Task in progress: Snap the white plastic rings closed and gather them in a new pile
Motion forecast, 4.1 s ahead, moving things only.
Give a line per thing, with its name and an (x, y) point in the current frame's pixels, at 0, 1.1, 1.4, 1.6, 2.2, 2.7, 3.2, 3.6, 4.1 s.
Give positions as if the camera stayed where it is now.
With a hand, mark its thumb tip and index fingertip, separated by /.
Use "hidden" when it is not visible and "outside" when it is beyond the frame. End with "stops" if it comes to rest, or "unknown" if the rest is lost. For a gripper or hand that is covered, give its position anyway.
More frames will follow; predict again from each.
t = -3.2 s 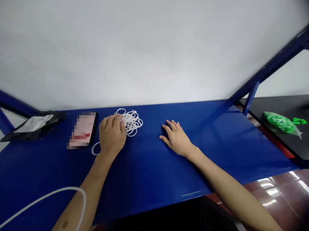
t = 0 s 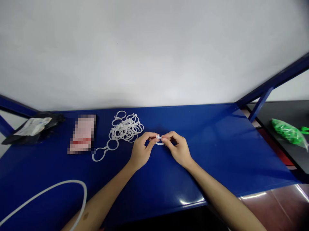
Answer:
white plastic ring: (160, 140) (164, 141) (182, 131) stops
white plastic ring: hidden hidden hidden hidden (155, 138) (144, 142) (144, 143) (153, 145) (157, 140)
white plastic ring: hidden hidden hidden (139, 130) (145, 132) stops
left hand: (157, 137)/(158, 137) (154, 138)/(157, 134) (133, 126)/(131, 122) (131, 126)/(132, 124) (162, 147)/(166, 148) (150, 135)/(152, 135) (141, 138)/(144, 136) (149, 138)/(154, 138) (154, 136)/(155, 135)
right hand: (162, 139)/(162, 139) (164, 137)/(163, 138) (183, 126)/(182, 127) (181, 125)/(183, 123) (163, 137)/(161, 136) (162, 138)/(161, 140) (157, 143)/(157, 146) (156, 144)/(154, 141) (160, 140)/(159, 138)

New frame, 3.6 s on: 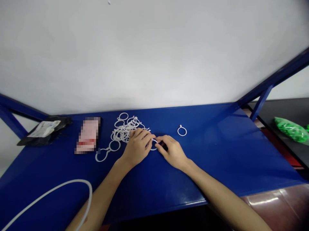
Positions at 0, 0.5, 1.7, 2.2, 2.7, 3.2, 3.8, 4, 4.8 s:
white plastic ring: (154, 144) (157, 140) (182, 129) (178, 133) stops
white plastic ring: (146, 132) (146, 132) (154, 133) (160, 140) (159, 145) (180, 130) stops
left hand: (150, 138)/(154, 138) (154, 136)/(155, 135) (154, 137)/(154, 139) (156, 138)/(158, 139) (156, 142)/(157, 148) (146, 132)/(146, 134) (158, 141)/(159, 140) (156, 141)/(157, 139) (159, 141)/(159, 137)
right hand: (157, 144)/(155, 141) (161, 139)/(160, 138) (183, 124)/(186, 121) (163, 139)/(160, 136) (161, 145)/(158, 145) (181, 125)/(180, 121) (165, 136)/(162, 135) (166, 135)/(163, 135) (168, 133)/(165, 132)

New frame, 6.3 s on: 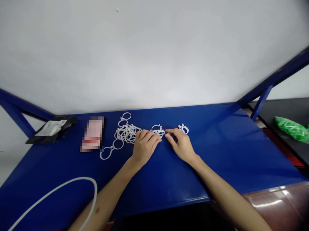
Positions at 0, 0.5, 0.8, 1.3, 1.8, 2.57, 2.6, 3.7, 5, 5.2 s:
white plastic ring: (160, 133) (160, 136) (158, 136) (159, 137) (165, 136) (162, 138) (162, 138) (167, 138) (180, 128) (180, 128)
left hand: (161, 138)/(159, 138) (157, 135)/(157, 136) (153, 132)/(153, 133) (153, 132)/(153, 133) (161, 139)/(160, 139) (159, 136)/(160, 134) (159, 136)/(160, 134) (162, 139)/(165, 134) (158, 136)/(160, 136) (157, 138)/(161, 138)
right hand: (167, 135)/(165, 131) (165, 137)/(162, 135) (164, 138)/(162, 135) (163, 140)/(160, 136) (167, 133)/(166, 130) (166, 136)/(164, 135) (166, 137)/(163, 136) (169, 136)/(165, 134) (165, 141)/(163, 140) (165, 143)/(162, 144)

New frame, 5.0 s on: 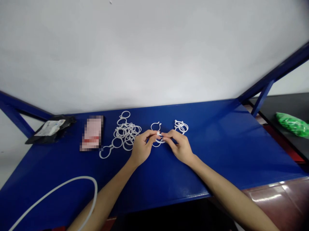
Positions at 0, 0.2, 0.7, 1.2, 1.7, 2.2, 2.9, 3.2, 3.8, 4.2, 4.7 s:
white plastic ring: (160, 137) (160, 140) (164, 136) (179, 128) (170, 126) stops
white plastic ring: (156, 142) (156, 142) (158, 142) (158, 141) (157, 138) (158, 136) (162, 139) (178, 128) stops
white plastic ring: (155, 127) (155, 127) (155, 127) (155, 127) (155, 127) (155, 127) (155, 127) (156, 129) (161, 133) (161, 137) (162, 141)
left hand: (157, 134)/(160, 134) (157, 136)/(160, 136) (160, 138)/(162, 132) (161, 141)/(162, 136) (158, 139)/(161, 135) (158, 134)/(160, 130) (160, 136)/(162, 136) (158, 135)/(158, 132) (164, 140)/(165, 140) (159, 134)/(160, 134) (158, 139)/(160, 143)
right hand: (164, 138)/(162, 138) (164, 141)/(161, 142) (166, 134)/(162, 134) (181, 122)/(179, 120) (171, 130)/(167, 126) (164, 136)/(162, 132) (165, 138)/(162, 140) (178, 124)/(176, 122) (165, 133)/(164, 132) (164, 136)/(161, 135) (165, 140)/(163, 145)

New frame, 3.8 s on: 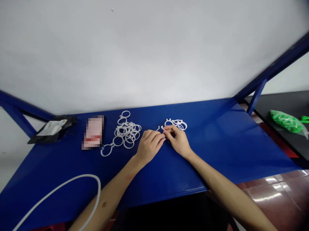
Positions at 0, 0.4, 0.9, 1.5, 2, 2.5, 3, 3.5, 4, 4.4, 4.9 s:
white plastic ring: (160, 131) (160, 135) (161, 139) (175, 125) hidden hidden hidden hidden hidden hidden hidden
white plastic ring: hidden hidden hidden hidden (157, 131) (161, 135) (159, 138) (169, 130) (177, 126) hidden hidden
white plastic ring: hidden hidden hidden hidden hidden hidden hidden hidden (144, 128) (158, 136) (161, 136)
left hand: (163, 138)/(164, 137) (158, 132)/(159, 132) (157, 137)/(159, 141) (142, 128)/(143, 126) (159, 138)/(163, 130) (157, 134)/(157, 133) (156, 135)/(157, 138) (154, 133)/(149, 128) (148, 130)/(147, 132) (165, 143)/(164, 145) (158, 135)/(158, 135)
right hand: (164, 131)/(163, 130) (163, 134)/(160, 133) (164, 138)/(162, 143) (178, 120)/(178, 115) (160, 135)/(158, 134) (162, 134)/(158, 133) (162, 136)/(160, 138) (169, 127)/(167, 126) (175, 123)/(172, 120) (161, 134)/(160, 133) (161, 134)/(161, 134)

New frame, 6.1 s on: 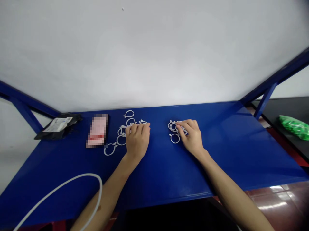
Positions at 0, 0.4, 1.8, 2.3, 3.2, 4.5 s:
white plastic ring: (143, 124) (163, 136) (167, 136) (166, 137) (169, 136) hidden
white plastic ring: hidden hidden (153, 141) (154, 143) hidden (163, 138)
left hand: (149, 128)/(151, 125) (167, 142)/(169, 144) (152, 141)/(162, 129) (162, 137)/(163, 135) (161, 137)/(161, 137) (160, 136)/(162, 138)
right hand: (178, 126)/(174, 123) (166, 136)/(164, 135) (169, 133)/(168, 132) (168, 134)/(167, 134) (170, 135)/(165, 133) (167, 139)/(163, 139)

